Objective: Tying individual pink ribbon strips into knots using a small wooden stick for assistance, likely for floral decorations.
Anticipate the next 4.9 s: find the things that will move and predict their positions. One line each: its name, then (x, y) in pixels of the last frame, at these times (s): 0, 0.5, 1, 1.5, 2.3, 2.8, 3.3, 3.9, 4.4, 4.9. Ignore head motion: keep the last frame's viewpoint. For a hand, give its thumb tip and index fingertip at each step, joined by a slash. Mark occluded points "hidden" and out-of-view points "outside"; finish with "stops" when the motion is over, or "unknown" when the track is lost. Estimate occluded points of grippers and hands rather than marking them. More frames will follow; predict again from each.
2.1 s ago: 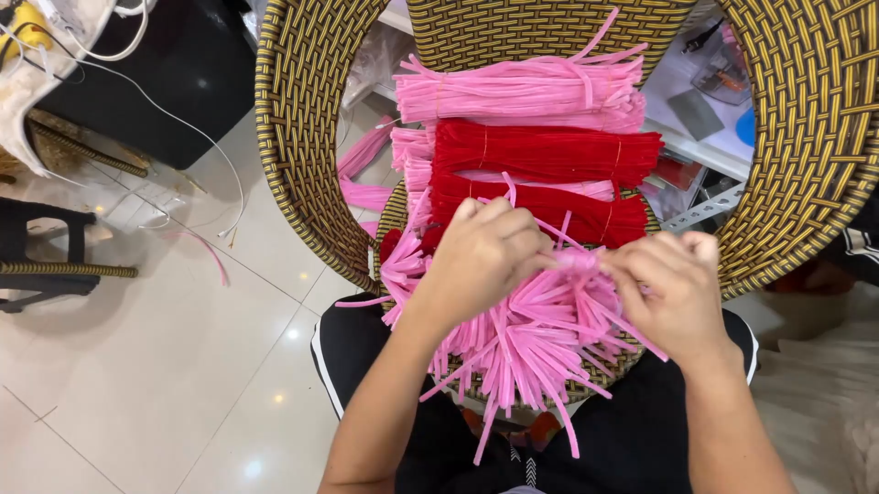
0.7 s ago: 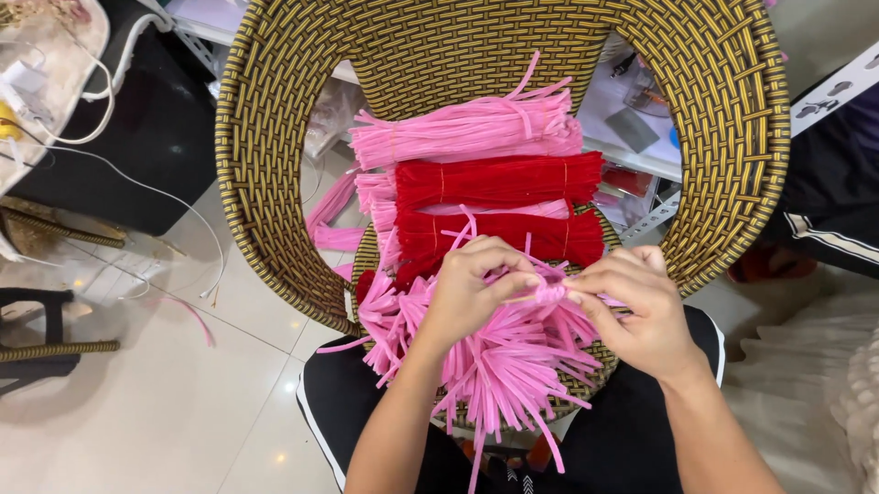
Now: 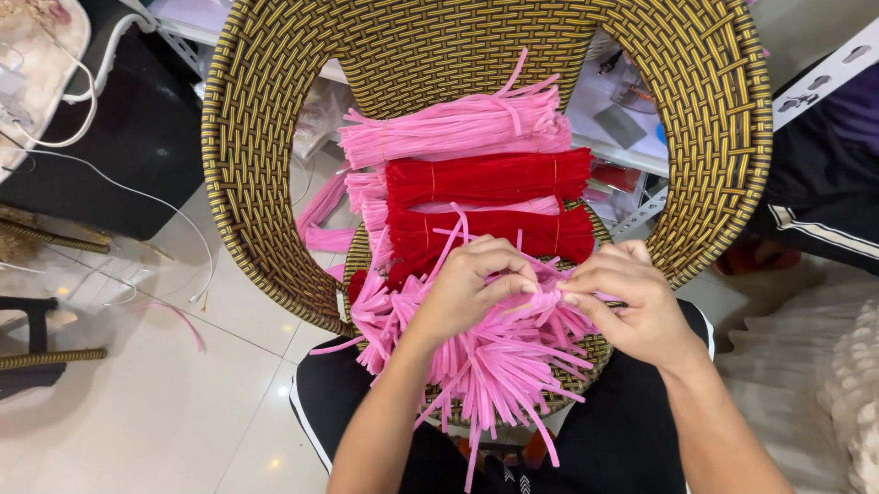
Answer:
pink pipe-cleaner bunch with twisted ends: (547, 302) (546, 280) (543, 277) (540, 277) (548, 280) (516, 261) (536, 284) (539, 277) (540, 270) (538, 279)
thin wooden stick: (526, 305) hidden hidden hidden hidden (570, 243) (540, 247) (546, 248) (546, 263) (521, 257)
left hand: (539, 285)/(534, 283) (523, 279)/(524, 276) (517, 255)/(509, 258) (505, 250)/(508, 266) (534, 255)/(529, 267) (488, 258)/(485, 254) (530, 286)/(533, 253) (514, 273)/(521, 270) (517, 267)/(521, 261) (525, 271)/(530, 270)
right hand: (565, 293)/(559, 300) (569, 271)/(562, 268) (566, 263)/(564, 265) (569, 259)/(559, 259) (570, 267)/(564, 271) (616, 264)/(611, 256) (542, 288)/(535, 271) (580, 259)/(568, 259) (585, 280)/(575, 267) (551, 263)/(541, 262)

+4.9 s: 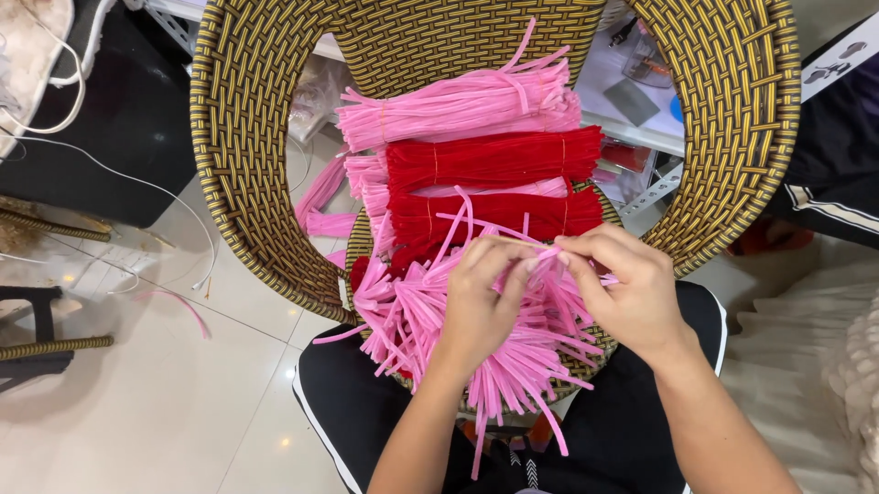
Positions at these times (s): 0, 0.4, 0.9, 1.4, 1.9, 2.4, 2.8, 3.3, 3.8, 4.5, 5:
pink pipe-cleaner bunch with twisted ends: (547, 268) (540, 289) (539, 290) (549, 286) (573, 256) (557, 266) (553, 295) (549, 286) (546, 274) (546, 273) (544, 258)
thin wooden stick: (529, 244) (527, 285) (509, 300) (527, 286) (563, 236) (543, 273) (526, 305) (526, 283) (536, 275) (550, 264) (537, 294)
left hand: (534, 259)/(538, 258) (517, 252)/(509, 246) (540, 252)/(540, 252) (519, 255)/(517, 256) (537, 266)/(534, 266) (539, 243)/(525, 237) (560, 262)/(552, 259) (533, 250)/(524, 248) (519, 251)/(514, 253) (520, 256)/(519, 258) (518, 255)/(510, 253)
right hand: (560, 251)/(550, 250) (560, 279)/(563, 289) (542, 289)/(540, 303) (565, 278)/(559, 284) (607, 240)/(598, 241) (583, 256)/(583, 261) (563, 295)/(563, 307) (573, 277)/(565, 283) (570, 264)/(560, 270) (573, 262)/(564, 271) (577, 251)/(569, 255)

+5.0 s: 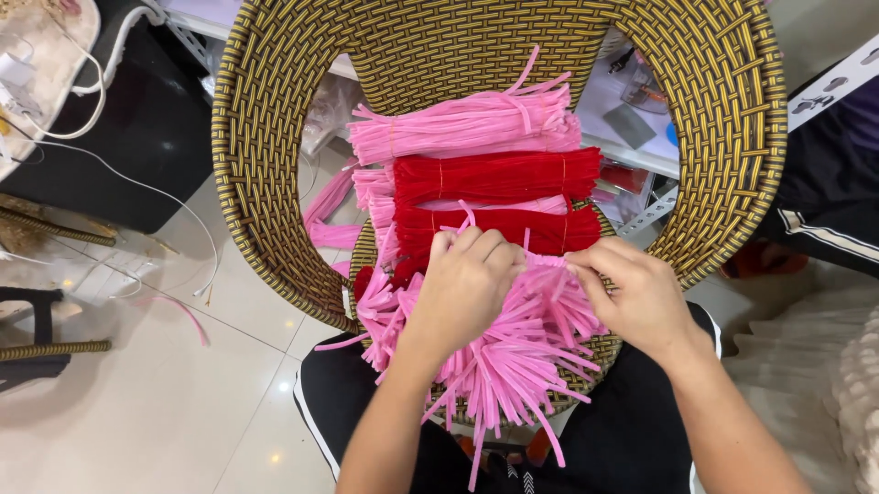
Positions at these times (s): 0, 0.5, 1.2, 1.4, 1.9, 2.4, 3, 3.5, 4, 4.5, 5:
pink pipe-cleaner bunch with twisted ends: (544, 272) (548, 319) (538, 282) (535, 285) (536, 274) (554, 281) (518, 264) (544, 262) (553, 263) (561, 267) (540, 273)
thin wooden stick: (537, 306) (524, 333) hidden hidden hidden hidden (560, 269) hidden hidden hidden hidden
left hand: (519, 269)/(512, 266) (527, 325)/(522, 325) (509, 275)/(512, 271) (511, 277)/(507, 274) (508, 266)/(509, 259) (547, 272)/(546, 278) (505, 258)/(495, 254) (532, 258)/(527, 250) (539, 265)/(534, 259) (544, 270)/(546, 266) (520, 264)/(523, 262)
right hand: (576, 266)/(568, 270) (574, 306)/(580, 316) (566, 275)/(558, 279) (563, 275)/(563, 281) (568, 272)/(560, 266) (573, 283)/(564, 284) (582, 287)/(573, 282) (571, 269)/(568, 253) (572, 272)/(572, 258) (582, 265)/(576, 270) (615, 257)/(617, 263)

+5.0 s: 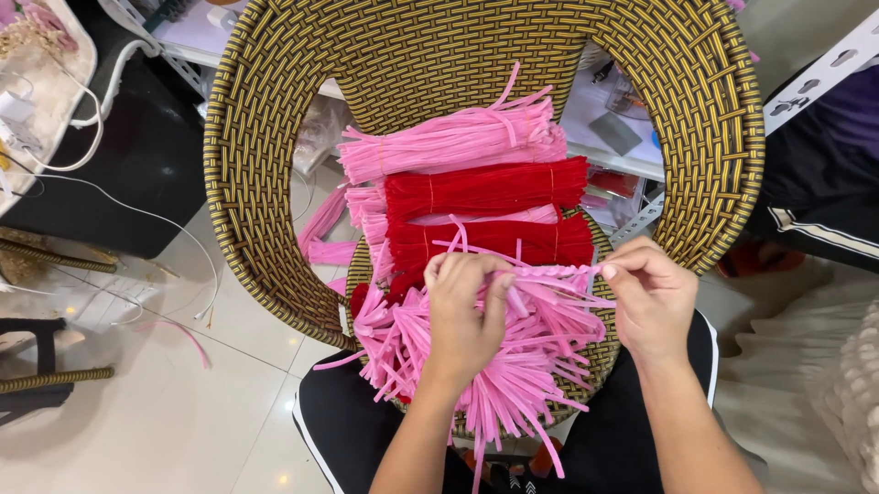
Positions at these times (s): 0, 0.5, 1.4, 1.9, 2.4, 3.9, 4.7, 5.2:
pink pipe-cleaner bunch with twisted ends: (529, 281) (514, 282) (542, 295) (543, 290) (560, 290) (545, 278) (531, 269) (534, 274)
left hand: (508, 274)/(511, 272) (483, 272)/(487, 272) (535, 292)/(534, 277) (515, 285)/(518, 280) (529, 303)/(533, 302) (542, 282)/(544, 266) (530, 284)/(525, 276) (547, 291)/(543, 276)
right hand: (602, 263)/(604, 268) (601, 284)/(601, 288) (545, 305)/(530, 268) (559, 286)/(548, 267) (576, 270)/(572, 268) (549, 272)/(549, 255) (538, 275)/(537, 282) (544, 276)/(546, 267)

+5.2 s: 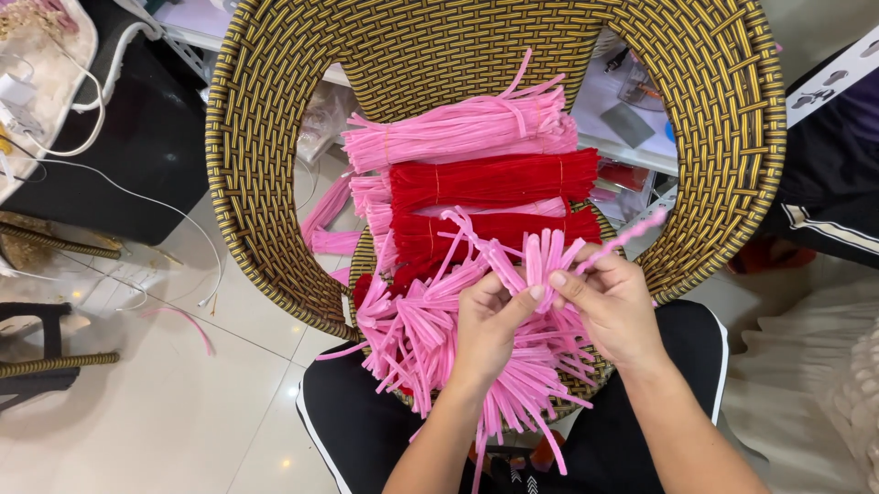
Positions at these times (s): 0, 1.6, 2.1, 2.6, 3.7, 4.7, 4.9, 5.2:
pink pipe-cleaner bunch with twisted ends: (540, 270) (537, 282) (538, 276) (543, 272) (536, 267) (541, 277) (537, 292) (532, 311)
right hand: (550, 272)/(552, 263) (542, 289)/(539, 287) (547, 282)/(549, 293) (552, 274)/(552, 277) (543, 273)/(548, 273) (541, 276)/(542, 282) (539, 271)/(529, 288) (536, 285)/(504, 276)

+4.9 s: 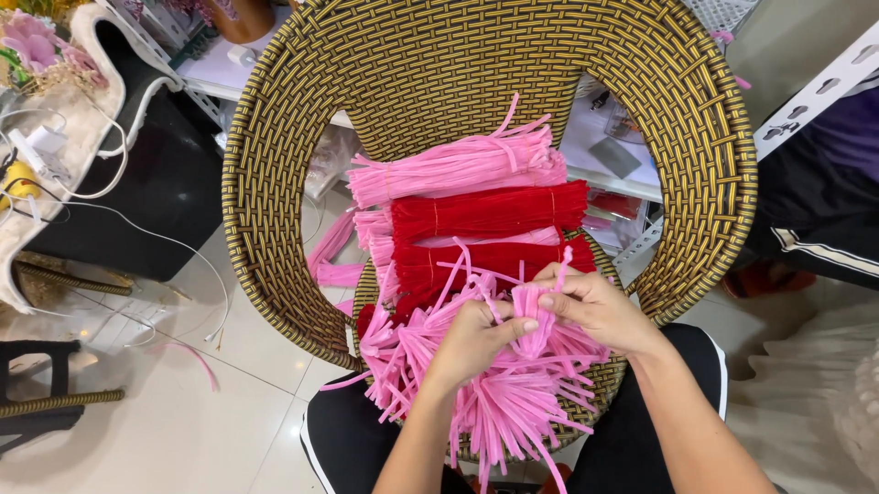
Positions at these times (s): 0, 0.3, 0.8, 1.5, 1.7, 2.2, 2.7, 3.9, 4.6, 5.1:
pink pipe-cleaner bunch with twisted ends: (532, 316) (528, 333) (532, 330) (557, 332) (558, 328) (566, 341) (523, 286) (522, 272) (528, 284) (535, 293)
left hand: (538, 327)/(540, 328) (554, 331)/(561, 328) (531, 316)/(540, 332) (543, 333)/(531, 361) (551, 335)/(556, 355) (558, 343)/(578, 365) (516, 291)/(521, 292) (513, 273)/(518, 270) (529, 291)/(540, 278) (535, 300)/(553, 312)
right hand: (533, 296)/(524, 311) (531, 309)/(501, 300) (532, 293)/(517, 308) (538, 313)/(535, 312) (538, 311)/(533, 304) (543, 309)/(541, 304) (542, 305)/(535, 310) (526, 276)/(523, 281) (535, 290)/(530, 286) (549, 292)/(548, 293)

